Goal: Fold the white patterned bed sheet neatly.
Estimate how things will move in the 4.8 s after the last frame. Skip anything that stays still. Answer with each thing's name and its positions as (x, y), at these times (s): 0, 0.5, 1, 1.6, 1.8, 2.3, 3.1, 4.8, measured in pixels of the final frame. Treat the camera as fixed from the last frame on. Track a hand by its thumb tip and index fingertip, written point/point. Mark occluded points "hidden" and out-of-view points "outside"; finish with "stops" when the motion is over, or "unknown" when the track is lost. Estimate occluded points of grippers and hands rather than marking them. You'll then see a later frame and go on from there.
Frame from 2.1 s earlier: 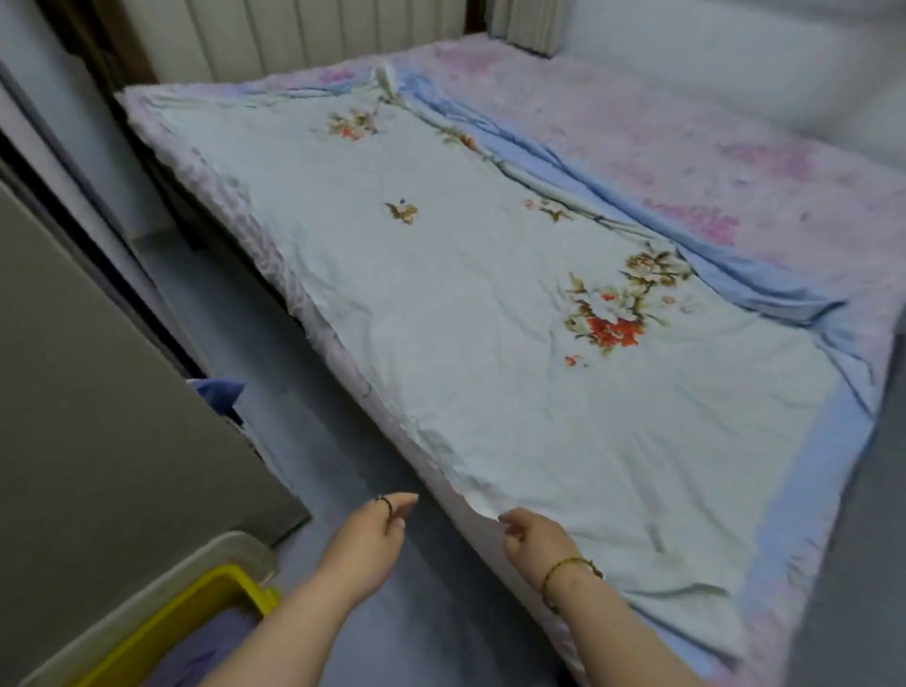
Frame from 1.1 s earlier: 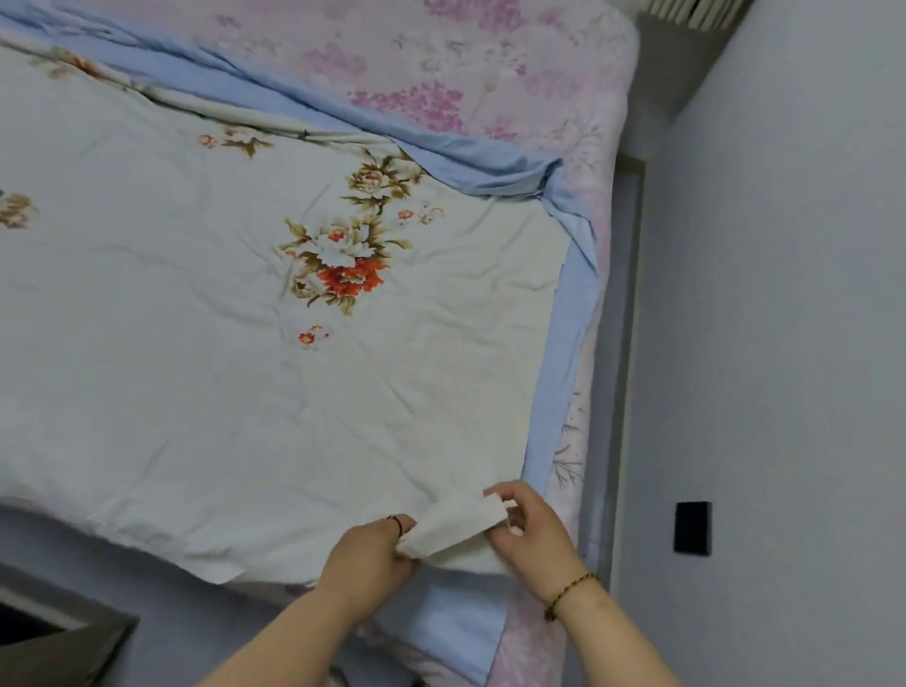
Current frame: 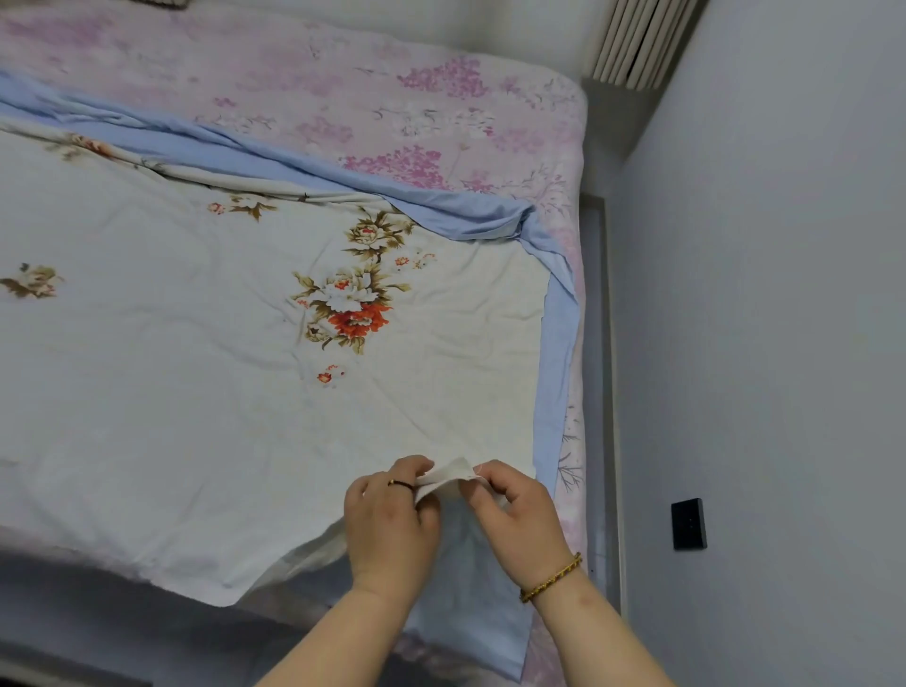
white floral patterned bed sheet: (248, 361) (203, 361) (87, 425) (276, 325) (315, 321) (372, 310) (394, 337) (460, 289)
left hand: (418, 497)/(427, 477) (299, 496)/(309, 472) (314, 636)/(216, 681) (356, 398)/(360, 408) (373, 387)/(378, 393) (424, 374)/(405, 381) (442, 380)/(439, 386) unknown
right hand: (453, 469)/(462, 498) (543, 433)/(552, 475) (592, 464)/(578, 508) (523, 423)/(513, 436) (509, 420)/(503, 431) (556, 394)/(552, 402) (592, 399)/(593, 406) unknown

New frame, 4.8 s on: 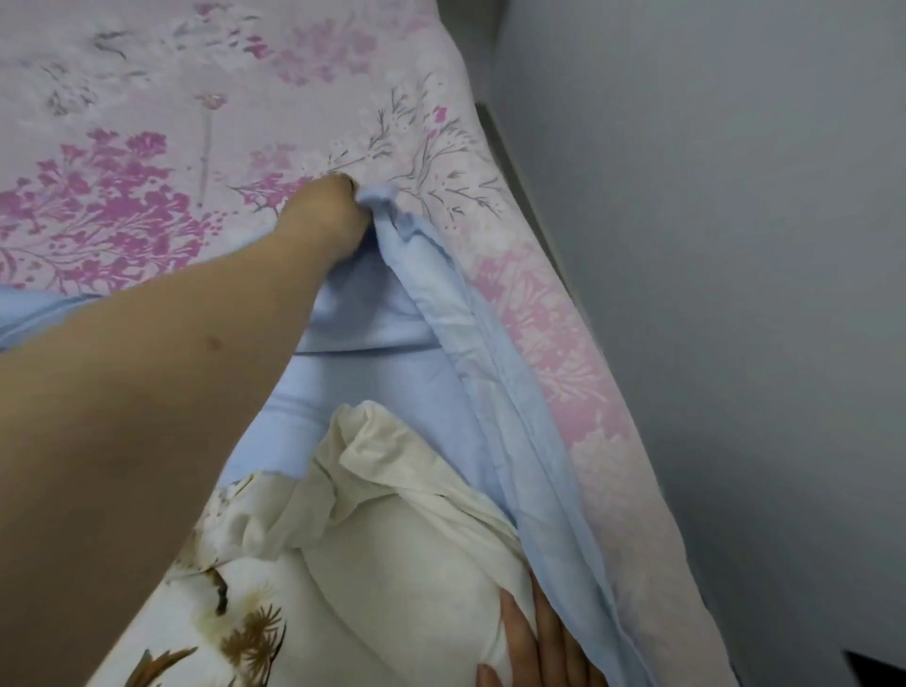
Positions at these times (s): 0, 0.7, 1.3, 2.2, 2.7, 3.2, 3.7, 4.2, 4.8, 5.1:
white floral patterned bed sheet: (354, 574) (354, 574) (354, 574) (354, 574) (329, 667) (350, 630) outside outside outside outside
light blue bed sheet: hidden (262, 333) (234, 366) (181, 353) stops

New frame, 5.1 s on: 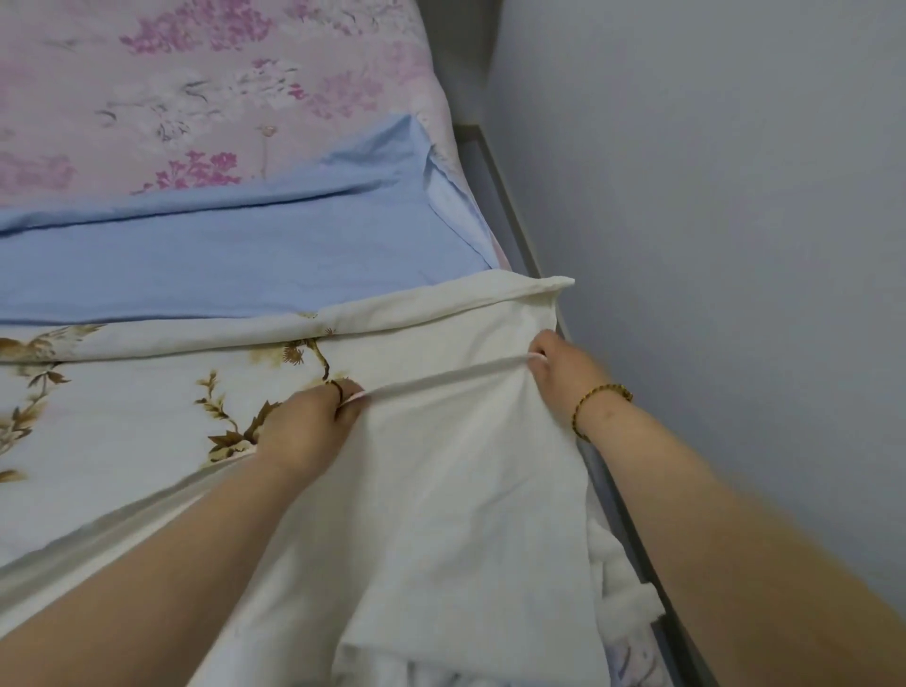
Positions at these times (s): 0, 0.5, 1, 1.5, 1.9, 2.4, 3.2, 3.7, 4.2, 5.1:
white floral patterned bed sheet: (340, 496) (368, 440) (313, 507) (323, 522) (328, 540) (350, 672) (371, 521) (367, 493) outside outside
left hand: (363, 384)/(362, 384) (383, 358)/(369, 312) (431, 665)/(423, 572) outside/(426, 629) outside outside (381, 430)/(367, 404) (383, 376)/(368, 338) (218, 593)/(197, 519) outside
right hand: (532, 354)/(531, 364) (515, 336)/(525, 289) (599, 617)/(595, 580) (633, 660)/(617, 672) (728, 660)/(704, 640) outside (553, 387)/(553, 396) (524, 382)/(550, 339) (431, 503)/(439, 448) outside/(30, 497)

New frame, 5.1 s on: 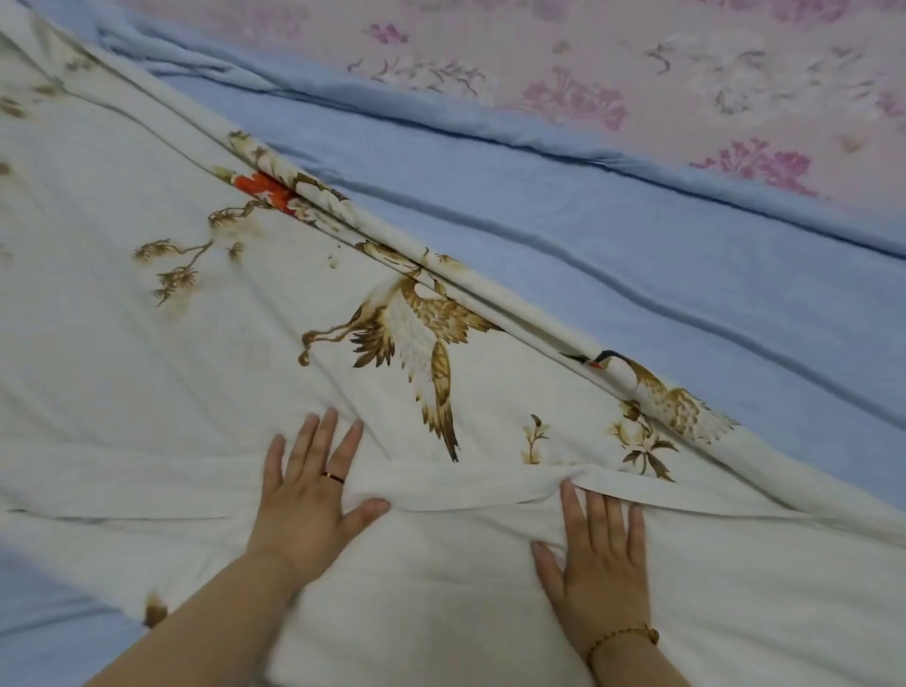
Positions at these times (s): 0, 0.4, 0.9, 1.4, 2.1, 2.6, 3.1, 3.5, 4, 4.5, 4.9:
white floral patterned bed sheet: (382, 453) (382, 453) (382, 453) (427, 355) (425, 363) (437, 394) (437, 394) (423, 414) (478, 406) (532, 426) (239, 296)
left hand: (389, 471)/(356, 446) (381, 469)/(351, 436) (364, 443)/(358, 419) (360, 329)/(352, 316) (359, 326)/(352, 275) (363, 326)/(353, 312) (366, 341)/(353, 291) (282, 450)/(322, 432) (371, 209)/(373, 215) (521, 294)/(538, 261) (528, 292)/(536, 252)
right hand: (542, 516)/(565, 476) (536, 521)/(567, 458) (561, 469)/(556, 487) (537, 278)/(574, 242) (486, 212)/(509, 184) (734, 269)/(743, 264) (383, 503)/(420, 418) (503, 424)/(494, 417) (666, 373)/(643, 355) (647, 328)/(654, 305) (754, 367)/(802, 330)

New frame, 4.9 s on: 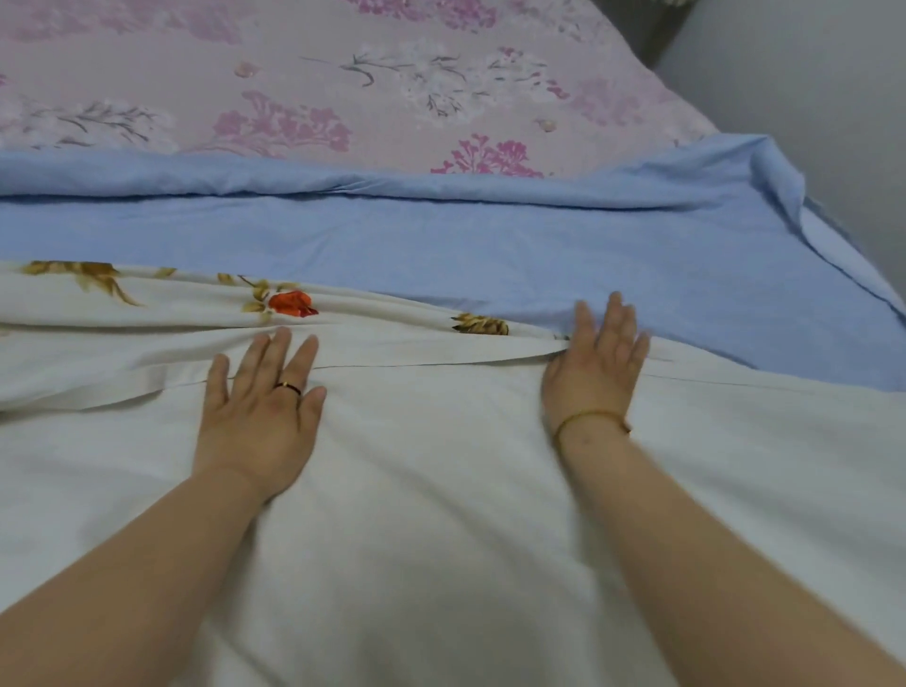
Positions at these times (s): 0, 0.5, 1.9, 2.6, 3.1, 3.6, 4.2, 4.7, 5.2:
white floral patterned bed sheet: (425, 489) (425, 489) (425, 489) (425, 489) (425, 489) outside outside hidden hidden
left hand: (313, 371)/(303, 317) (236, 483)/(262, 395) outside outside unknown
right hand: (569, 352)/(589, 301) (360, 534)/(400, 500) outside outside unknown

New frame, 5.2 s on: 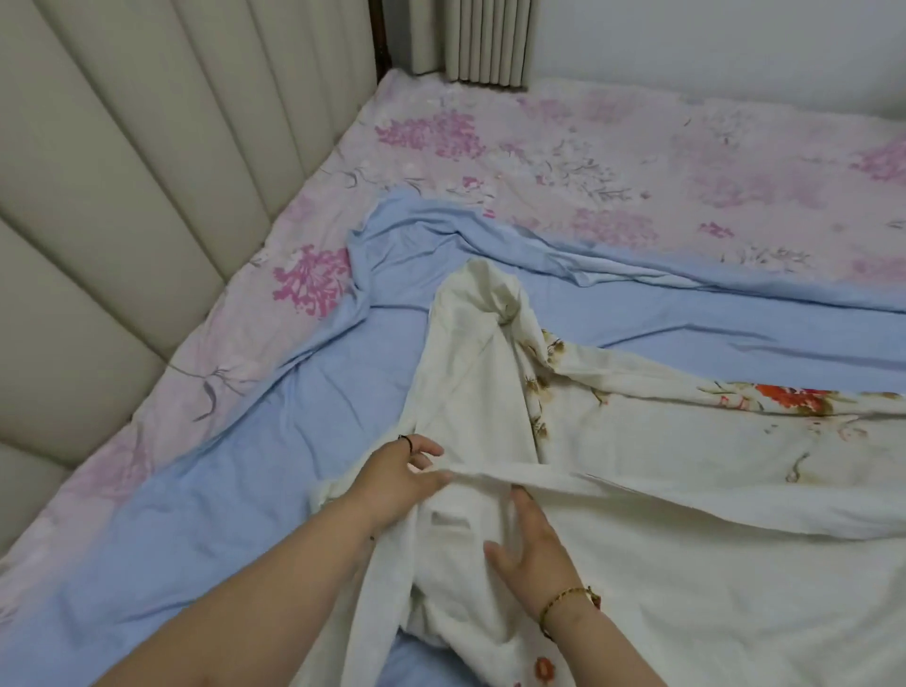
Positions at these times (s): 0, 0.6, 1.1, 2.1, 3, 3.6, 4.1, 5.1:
white floral patterned bed sheet: (623, 510) (498, 381) (484, 361) (472, 393) (553, 448) (479, 395) (445, 346) (445, 346)
left hand: (450, 466)/(446, 453) (324, 359)/(314, 366) (316, 357)/(313, 354) (322, 363)/(309, 344) (371, 499)/(380, 506) (351, 253)/(343, 237) (329, 335)/(322, 336) (326, 342)/(318, 334)
right hand: (483, 536)/(515, 468) (417, 346)/(450, 321) (451, 279)/(445, 280) (393, 370)/(393, 346) (446, 439)/(432, 435) (487, 307)/(504, 313) (435, 288)/(449, 269) (414, 335)/(435, 318)

